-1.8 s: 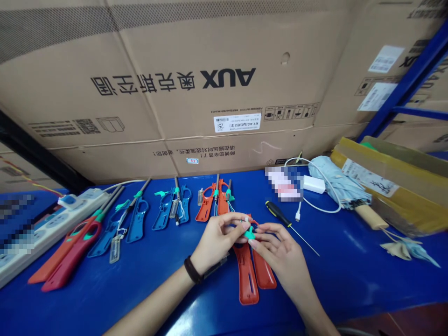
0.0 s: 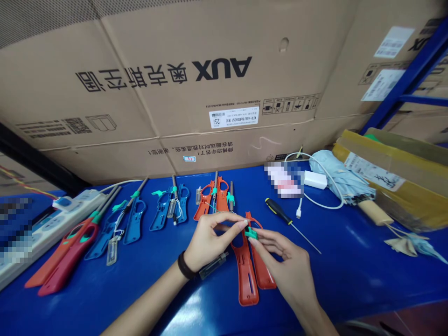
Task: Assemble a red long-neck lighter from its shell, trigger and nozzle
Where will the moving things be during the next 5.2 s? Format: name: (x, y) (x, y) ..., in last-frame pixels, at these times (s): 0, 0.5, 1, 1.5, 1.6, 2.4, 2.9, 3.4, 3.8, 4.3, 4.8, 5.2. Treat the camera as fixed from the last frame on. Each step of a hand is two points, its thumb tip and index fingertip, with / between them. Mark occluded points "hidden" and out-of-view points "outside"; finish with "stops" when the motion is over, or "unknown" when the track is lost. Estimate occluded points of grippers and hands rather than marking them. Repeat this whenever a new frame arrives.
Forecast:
green plastic trigger: (251, 234) (248, 240) (247, 243) (249, 247) (250, 247) (253, 242) (246, 249) (245, 255) (244, 250) (242, 246) (243, 243) (243, 242)
left hand: (246, 225)/(249, 223) (251, 225)/(250, 229) (248, 225)/(252, 232) (219, 211)/(222, 215) (220, 223)/(220, 228) (235, 250)/(232, 239) (241, 289)/(239, 241) (241, 278)/(232, 255) (236, 269)/(221, 250) (242, 262)/(242, 229) (244, 251)/(239, 228) (232, 236)/(244, 225)
right hand: (254, 241)/(252, 231) (248, 244)/(249, 241) (246, 240)/(248, 241) (247, 240)/(250, 247) (248, 240)/(250, 246) (250, 233)/(254, 241) (244, 243)/(244, 249) (243, 247)/(246, 256) (241, 245)/(244, 254) (239, 245)/(243, 246) (238, 237)/(244, 242) (238, 237)/(244, 241)

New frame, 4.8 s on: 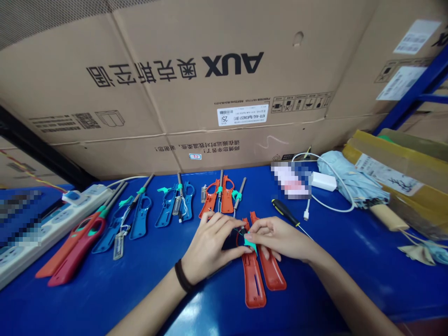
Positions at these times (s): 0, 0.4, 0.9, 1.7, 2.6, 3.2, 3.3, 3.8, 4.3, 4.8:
green plastic trigger: (250, 244) (250, 242) (251, 238) (246, 224) (248, 222) (248, 221) (250, 218) (252, 217) (250, 214) (247, 222)
left hand: (250, 252)/(245, 228) (239, 236)/(251, 225) (239, 234)/(245, 223) (235, 222)/(238, 228) (223, 250)/(233, 247) (233, 234)/(238, 232) (234, 229)/(239, 229) (242, 232)/(244, 243) (246, 231)/(248, 241) (245, 229)/(244, 240)
right hand: (244, 237)/(250, 242) (245, 237)/(251, 242) (247, 240)/(250, 239) (247, 225)/(246, 222) (249, 220)/(250, 220) (249, 219)/(246, 212) (251, 216)/(248, 209) (247, 224)/(245, 218) (250, 208)/(255, 226) (247, 211)/(252, 228)

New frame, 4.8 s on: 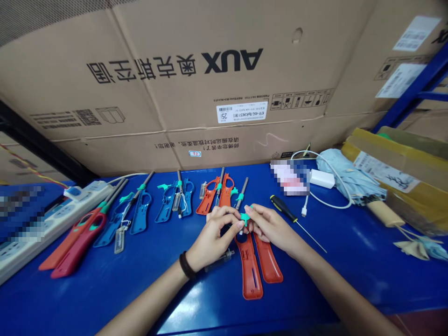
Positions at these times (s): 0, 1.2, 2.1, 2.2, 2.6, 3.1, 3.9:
green plastic trigger: (245, 217) (245, 221) (245, 215) (245, 215) (244, 219) (243, 232) (248, 233)
left hand: (243, 224)/(243, 235) (251, 245)/(243, 221) (247, 233)/(241, 229) (246, 232)/(240, 227) (245, 237)/(238, 232) (242, 251)/(241, 244) (249, 303)/(247, 244)
right hand: (245, 206)/(250, 223) (243, 212)/(251, 225) (246, 207)/(246, 221) (246, 207)/(247, 221) (243, 212)/(248, 224) (239, 227)/(243, 229) (245, 233)/(243, 229)

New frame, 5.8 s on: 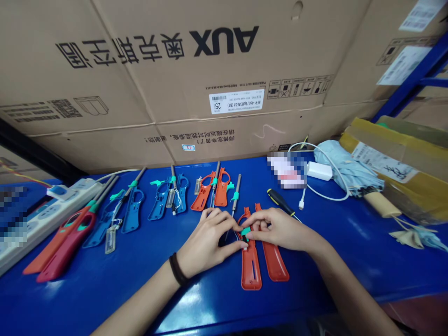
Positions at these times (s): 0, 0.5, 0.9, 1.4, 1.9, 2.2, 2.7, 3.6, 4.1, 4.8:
green plastic trigger: (246, 231) (246, 232) (246, 231) (245, 231) (246, 233) (245, 227) (249, 215) hidden hidden (253, 205)
red lighter shell half with slot: (251, 260) (250, 261) (243, 265) (238, 265) (243, 266) (242, 266) (242, 261) stops
left hand: (249, 248)/(242, 235) (247, 247)/(243, 235) (247, 237)/(245, 232) (243, 240)/(242, 236) (250, 235)/(242, 237) (248, 229)/(244, 233) (232, 235)/(225, 231) (234, 216)/(234, 228) (240, 209)/(235, 210) (229, 202)/(224, 206)
right hand: (247, 235)/(243, 232) (247, 224)/(246, 221) (249, 223)/(248, 217) (249, 222)/(246, 214) (248, 222)/(243, 213) (249, 218)/(247, 214) (246, 207)/(247, 213) (232, 211)/(245, 216) (231, 195)/(231, 202) (236, 190)/(234, 193)

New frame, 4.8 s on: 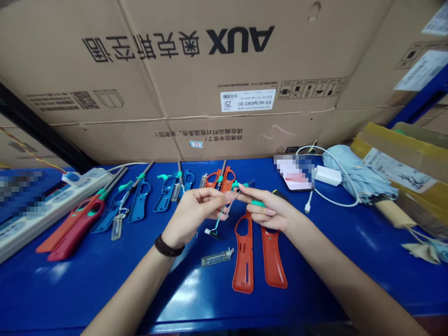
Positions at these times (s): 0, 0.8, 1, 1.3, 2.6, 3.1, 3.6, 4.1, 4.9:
green plastic trigger: (258, 203) (255, 210) (253, 210) (252, 210) (251, 201) (250, 201) hidden hidden hidden
metal nozzle with green collar and igniter wires: (236, 187) (236, 188) (237, 189) (240, 188) (244, 187) (241, 184) (251, 174) (257, 170) (257, 171)
left hand: (234, 197)/(228, 202) (235, 206)/(228, 212) (237, 209)/(228, 214) (230, 207)/(218, 215) (232, 212)/(228, 219) (236, 202)/(218, 199) (235, 200)/(241, 208) (235, 208)/(243, 210) (236, 213)/(240, 216)
right hand: (241, 187)/(240, 190) (243, 188)/(239, 196) (240, 188)/(236, 195) (241, 190)/(236, 194) (231, 201)/(228, 204) (230, 195)/(229, 204) (240, 180)/(240, 196) (245, 175)/(245, 190) (242, 180)/(238, 185)

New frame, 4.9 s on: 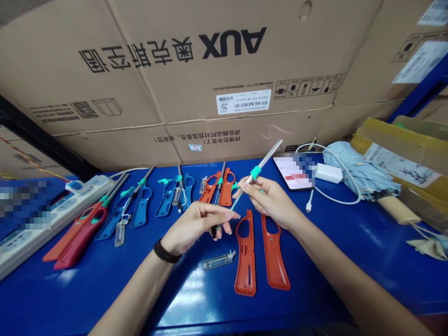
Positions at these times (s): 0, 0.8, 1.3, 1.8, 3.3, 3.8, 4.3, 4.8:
metal nozzle with green collar and igniter wires: (255, 173) (251, 177) (248, 181) (246, 183) (255, 186) (252, 186) (250, 180) (266, 168)
left hand: (235, 216)/(240, 218) (235, 207)/(243, 212) (238, 206)/(244, 218) (238, 206)/(243, 220) (233, 206)/(236, 224) (235, 206)/(243, 212) (231, 196)/(246, 210) (236, 212)/(246, 206)
right hand: (241, 183)/(237, 188) (240, 180)/(238, 197) (236, 188)/(227, 202) (234, 195)/(224, 200) (246, 180)/(224, 199) (233, 194)/(231, 203) (233, 192)/(236, 200) (249, 172)/(252, 190)

